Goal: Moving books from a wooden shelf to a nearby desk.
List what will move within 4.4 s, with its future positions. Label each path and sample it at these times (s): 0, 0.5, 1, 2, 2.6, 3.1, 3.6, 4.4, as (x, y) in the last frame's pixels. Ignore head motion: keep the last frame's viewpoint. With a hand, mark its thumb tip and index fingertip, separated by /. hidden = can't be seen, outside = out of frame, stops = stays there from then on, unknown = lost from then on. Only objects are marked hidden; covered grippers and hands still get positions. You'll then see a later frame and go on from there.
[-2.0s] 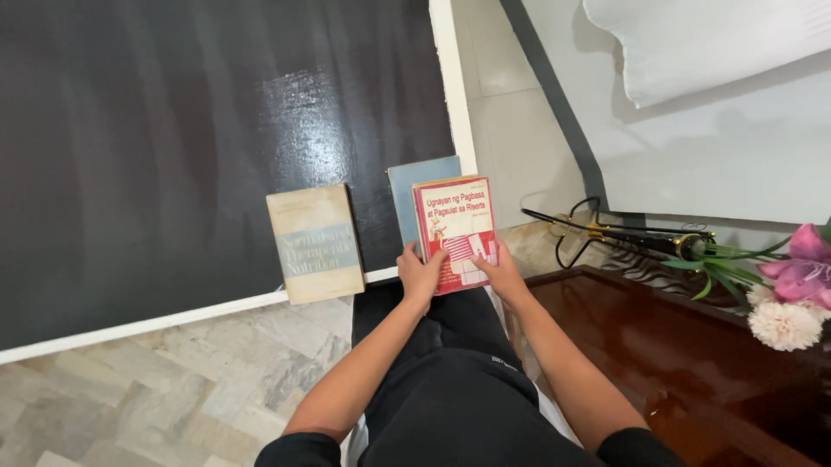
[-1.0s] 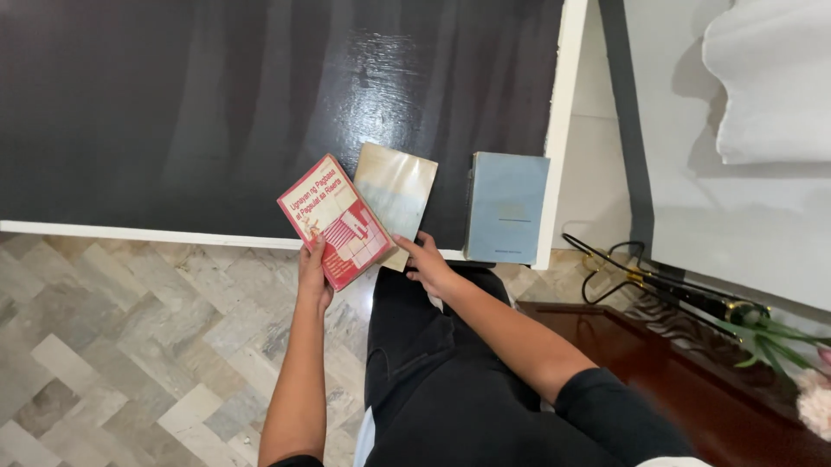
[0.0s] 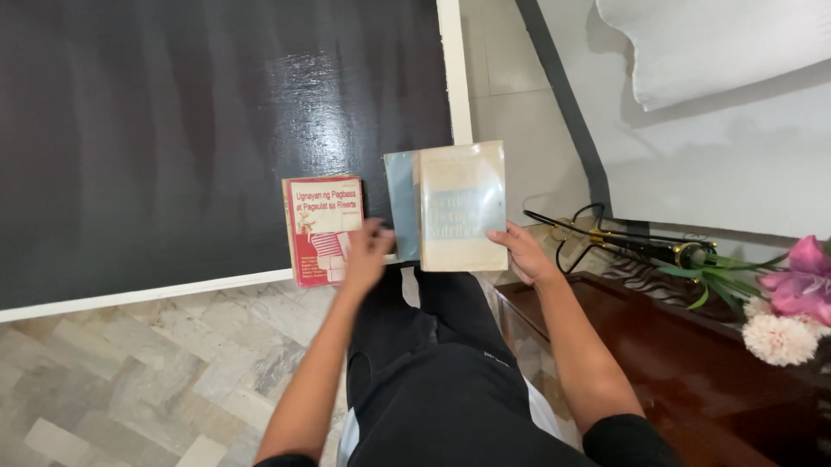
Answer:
red and cream paperback book: (325, 230) (325, 230) (325, 230) (366, 212) (388, 210) (395, 203) (388, 204) (384, 198)
beige nutrition textbook: (462, 208) (441, 193) (430, 189) (427, 173) stops
left hand: (393, 234)/(380, 222) (413, 226)/(392, 204) (405, 227)/(385, 205) (346, 227)/(334, 217) (367, 232)/(354, 213) (382, 226)/(362, 206) (378, 228)/(355, 211) (349, 220)/(343, 205)
right hand: (490, 233)/(487, 220) (452, 222)/(466, 205) (443, 220)/(460, 199) (380, 234)/(401, 210) (427, 218)/(438, 201) (423, 218)/(436, 197) (418, 216)/(427, 192) (429, 205)/(424, 191)

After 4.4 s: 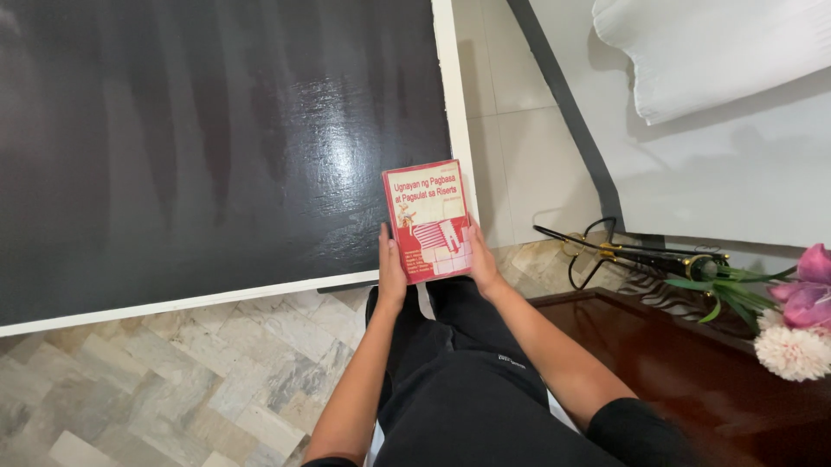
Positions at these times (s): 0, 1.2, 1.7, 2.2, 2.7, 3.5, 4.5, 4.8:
red and cream paperback book: (430, 221) (410, 230) (415, 235) (407, 232) (384, 203) hidden hidden hidden
yellow nursing care book: hidden (503, 234) (513, 230) (472, 243) (430, 227) (430, 200) (536, 207) hidden
left hand: (391, 241)/(384, 225) (386, 256)/(375, 240) (393, 260)/(374, 240) (392, 258)/(377, 236) (393, 245)/(388, 223) (404, 223)/(393, 202) (583, 410)/(631, 388) outside
right hand: (472, 229)/(466, 213) (510, 242)/(531, 220) (528, 233)/(548, 204) (490, 244)/(502, 215) (444, 228)/(462, 202) (450, 202)/(469, 178) (626, 437)/(670, 444) outside

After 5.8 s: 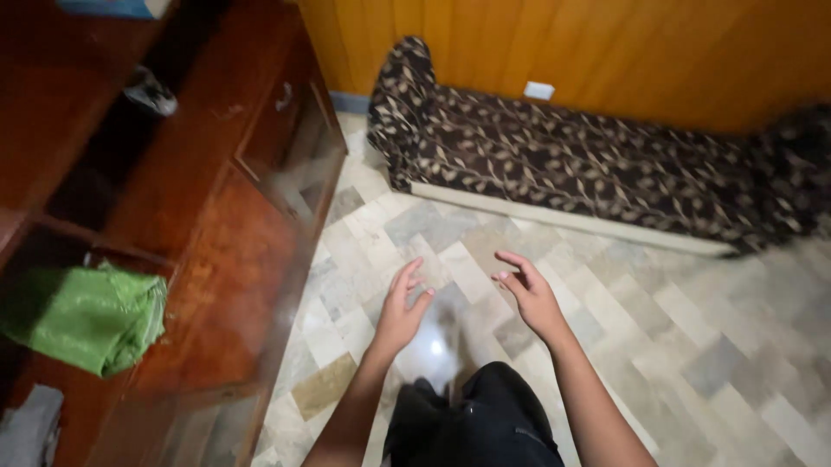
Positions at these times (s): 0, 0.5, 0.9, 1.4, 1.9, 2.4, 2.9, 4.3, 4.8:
teal Medical-Surgical Nursing book: hidden outside outside outside outside outside (177, 11) (367, 423) outside
left hand: (431, 293)/(420, 260) (402, 129)/(381, 110) (300, 60)/(269, 33) outside outside outside (227, 2)/outside (398, 411)/(396, 464) outside
right hand: (503, 275)/(500, 253) (441, 106)/(428, 93) (345, 64)/(332, 50) outside/(254, 1) outside outside outside (333, 390)/(337, 413) outside

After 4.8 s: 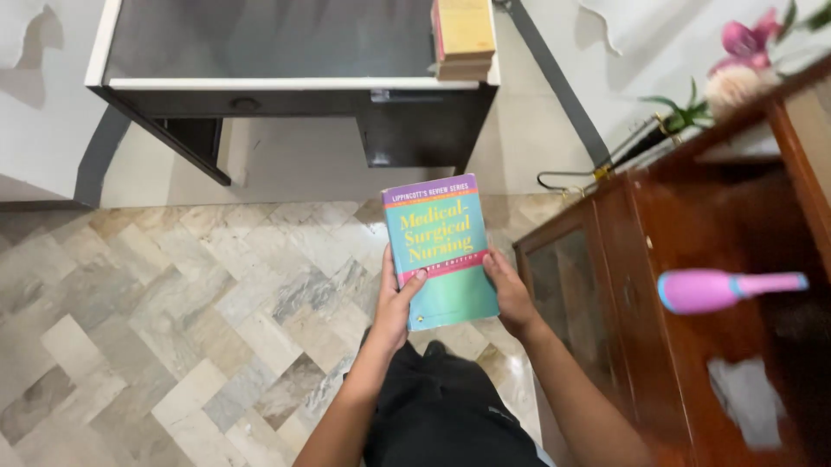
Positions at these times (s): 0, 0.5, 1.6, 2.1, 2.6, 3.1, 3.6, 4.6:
yellow nursing care book: (465, 26) (465, 26) (490, 88) (496, 92) (477, 92) (427, 87) (414, 90) (415, 89)
teal Medical-Surgical Nursing book: (439, 252) (394, 124) (391, 70) (408, 66) (407, 69) (386, 70) hidden hidden
left hand: (422, 270)/(388, 241) (380, 132)/(359, 120) (379, 71)/(354, 73) (394, 75)/(375, 67) (394, 71)/(380, 60) (382, 64)/(381, 60) (377, 57)/(378, 52) (380, 52)/(376, 44)
right hand: (484, 255)/(477, 239) (446, 112)/(434, 117) (502, 84)/(511, 78) (508, 87)/(513, 82) (489, 90)/(492, 84) (436, 85)/(454, 71) (431, 84)/(444, 55) (433, 84)/(446, 57)

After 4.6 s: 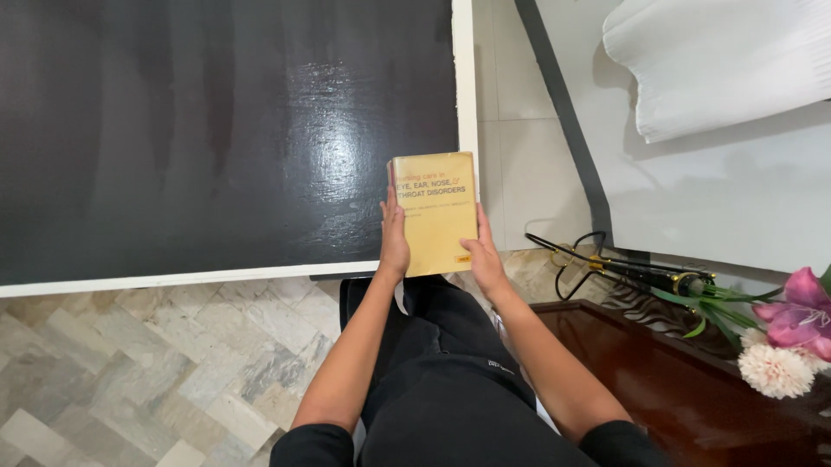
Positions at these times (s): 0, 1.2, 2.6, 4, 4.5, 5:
yellow nursing care book: (435, 214) (428, 214) (421, 212) (498, 205) stops
left hand: (398, 206)/(391, 184) (394, 216)/(389, 191) (382, 203)/(376, 190) (338, 436)/(337, 425) unknown
right hand: (464, 244)/(480, 204) (462, 225)/(472, 197) (468, 198)/(443, 200) (532, 268)/(542, 231) outside outside

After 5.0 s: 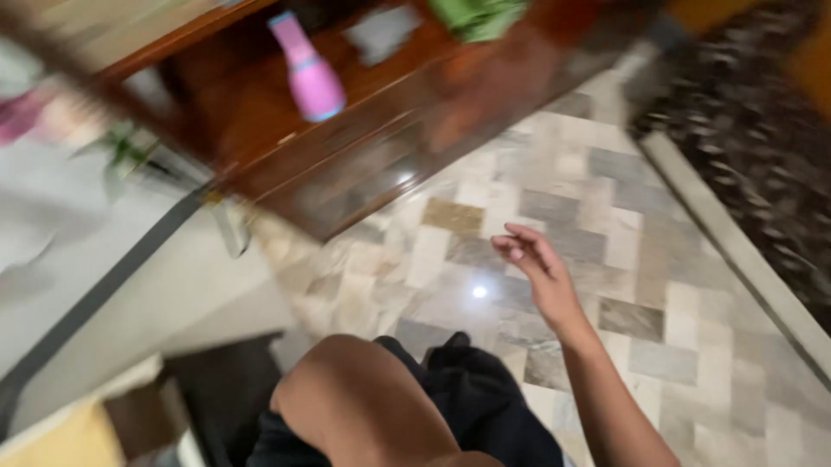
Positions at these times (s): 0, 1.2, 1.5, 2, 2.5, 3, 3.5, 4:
right hand: (514, 251)/(507, 226) outside outside outside outside outside outside outside

